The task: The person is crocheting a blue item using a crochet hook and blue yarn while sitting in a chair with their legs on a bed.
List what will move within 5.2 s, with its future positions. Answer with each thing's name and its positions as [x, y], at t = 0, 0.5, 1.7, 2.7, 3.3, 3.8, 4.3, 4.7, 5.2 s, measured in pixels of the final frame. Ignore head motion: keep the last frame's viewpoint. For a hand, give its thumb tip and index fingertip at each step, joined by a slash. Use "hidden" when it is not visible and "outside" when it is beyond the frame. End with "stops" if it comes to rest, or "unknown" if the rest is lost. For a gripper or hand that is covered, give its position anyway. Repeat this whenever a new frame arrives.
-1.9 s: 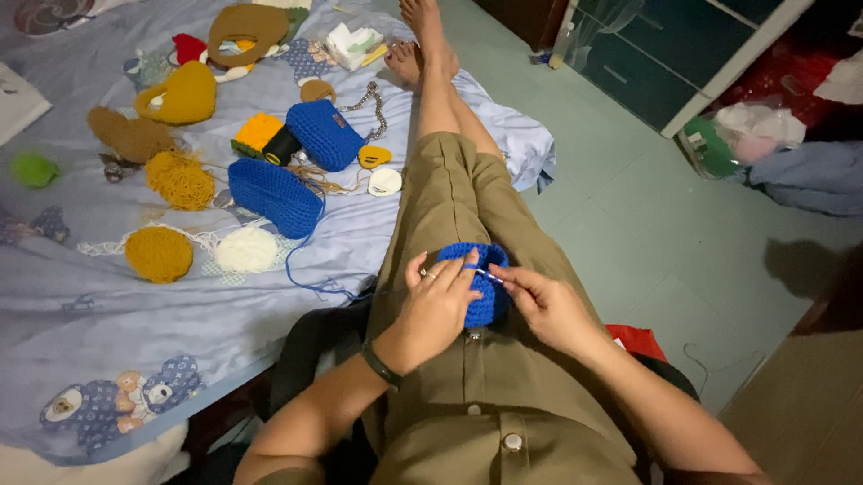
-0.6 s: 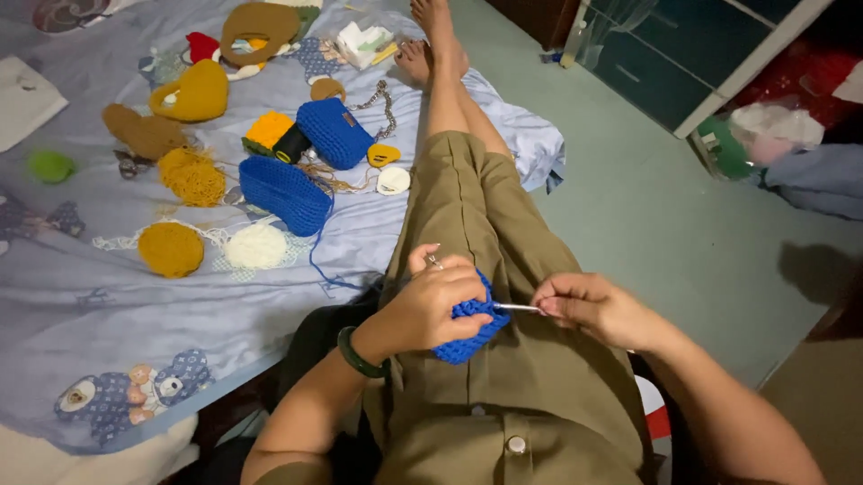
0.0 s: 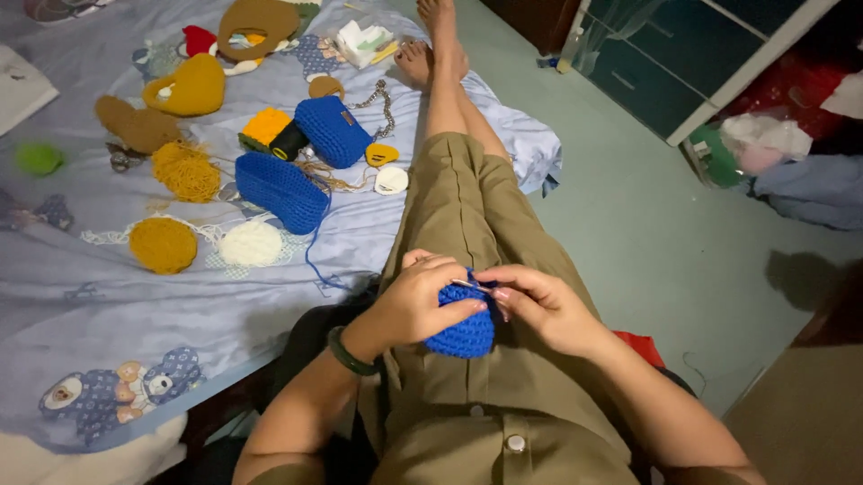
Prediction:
blue crochet pouch in progress: [461, 321] [452, 307] [467, 283] [467, 274] [472, 294] [459, 330] [480, 321] [475, 304] [466, 288]
crochet hook with pink handle: [496, 292] [517, 296] [515, 293] [498, 279] [491, 285] [529, 301] [499, 294] [524, 290] [529, 287]
left hand: [480, 306]/[463, 289] [459, 321]/[451, 300] [471, 300]/[469, 292] [474, 289]/[475, 254] [491, 293]/[475, 274] [482, 318]/[470, 301] [497, 313]/[472, 301] [478, 309]/[473, 303] [475, 292]/[470, 284]
right hand: [501, 290]/[477, 271] [530, 301]/[490, 301] [529, 304]/[526, 295] [507, 289]/[484, 265] [501, 296]/[493, 279] [552, 294]/[544, 306] [505, 294]/[481, 283] [533, 297]/[507, 288] [541, 294]/[509, 291]

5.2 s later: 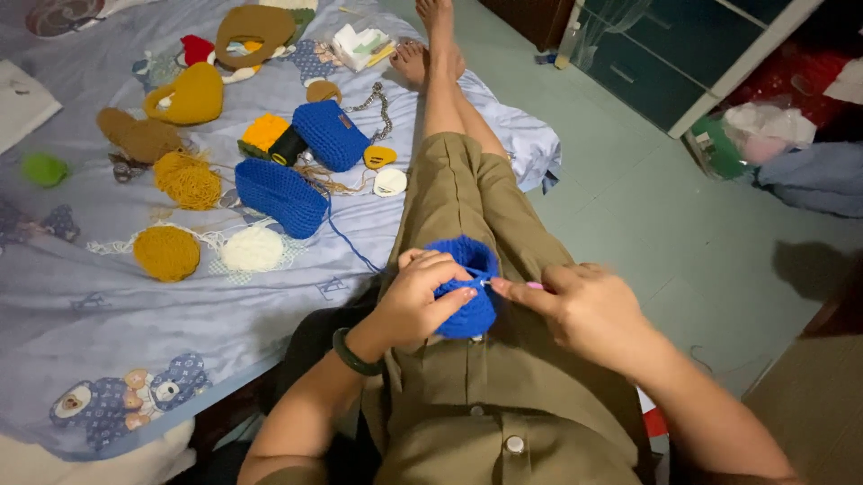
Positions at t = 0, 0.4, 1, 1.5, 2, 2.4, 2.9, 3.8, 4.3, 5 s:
blue crochet pouch in progress: [464, 288] [465, 260] [470, 280] [476, 291] [482, 285] [483, 304] [482, 298] [479, 314] [470, 315] [463, 281]
crochet hook with pink handle: [526, 286] [502, 275] [516, 294] [504, 293] [507, 281] [500, 289] [535, 301] [511, 297] [510, 303] [518, 282]
left hand: [472, 292]/[468, 284] [485, 281]/[472, 268] [482, 306]/[475, 293] [478, 305]/[473, 288] [490, 294]/[480, 249] [505, 310]/[490, 279] [497, 318]/[483, 299] [483, 327]/[473, 305] [477, 315]/[468, 306] [479, 293]/[470, 280]
right hand: [538, 293]/[506, 290] [511, 282]/[500, 260] [551, 295]/[530, 296] [515, 304]/[491, 286] [512, 286]/[498, 273] [503, 298]/[492, 277] [554, 305]/[547, 310] [515, 299]/[492, 278] [555, 296]/[507, 301] [529, 281]/[501, 278]

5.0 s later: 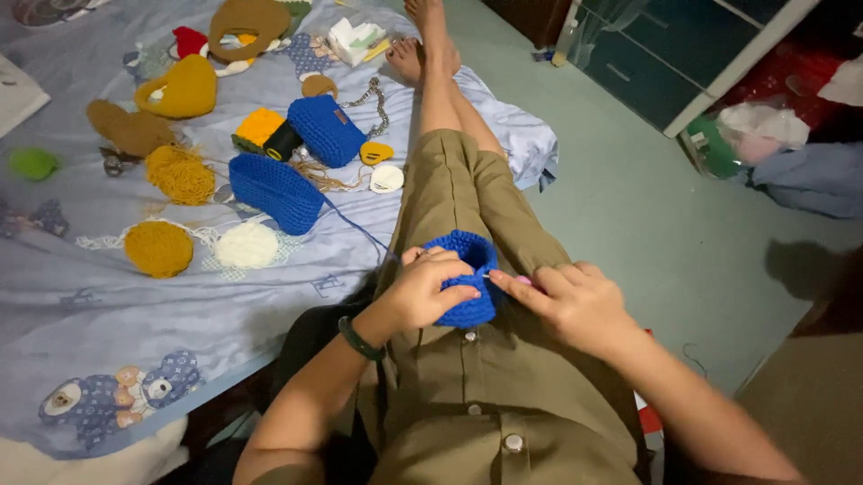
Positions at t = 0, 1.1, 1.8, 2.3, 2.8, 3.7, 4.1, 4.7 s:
blue crochet pouch in progress: [462, 279] [477, 287] [483, 288] [472, 307] [480, 305] [464, 304] [465, 298] [474, 287]
crochet hook with pink handle: [518, 280] [496, 293] [487, 284] [520, 289] [527, 296] [507, 299] [528, 292] [501, 277]
left hand: [479, 292]/[469, 278] [471, 301]/[466, 284] [504, 307]/[490, 271] [484, 307]/[472, 296] [488, 307]/[471, 299] [471, 313]/[466, 301] [469, 305]/[466, 300] [487, 291]/[467, 278]
right hand: [529, 279]/[500, 276] [508, 302]/[480, 286] [502, 294]/[479, 276] [536, 289]/[526, 294] [539, 293]/[511, 281] [537, 301]/[500, 297] [555, 299]/[507, 300] [516, 289]/[503, 281]

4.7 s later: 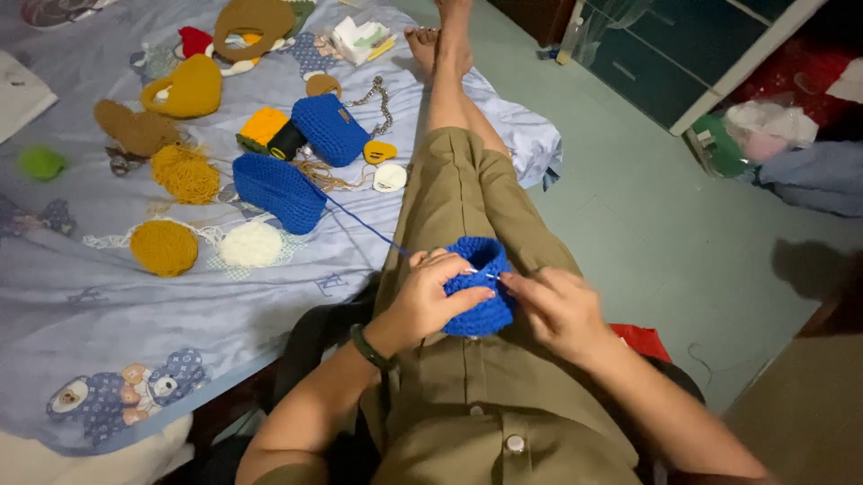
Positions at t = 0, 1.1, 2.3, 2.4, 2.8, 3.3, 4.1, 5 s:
blue crochet pouch in progress: [476, 287] [480, 282] [478, 306] [479, 306] [476, 312] [470, 301] [460, 301] [462, 298]
crochet hook with pink handle: [503, 278] [503, 289] [535, 302] [542, 304] [482, 300] [474, 282] [480, 273] [489, 261]
left hand: [489, 291]/[469, 279] [482, 302]/[476, 277] [493, 323]/[474, 311] [491, 325]/[471, 315] [495, 329]/[459, 312] [477, 292]/[470, 296] [456, 272]/[446, 284] [467, 264]/[451, 278]
right hand: [517, 290]/[505, 282] [508, 296]/[487, 275] [550, 302]/[546, 302] [552, 303]/[544, 303] [489, 298]/[492, 299] [493, 274]/[485, 279] [486, 275]/[483, 281] [497, 254]/[490, 268]

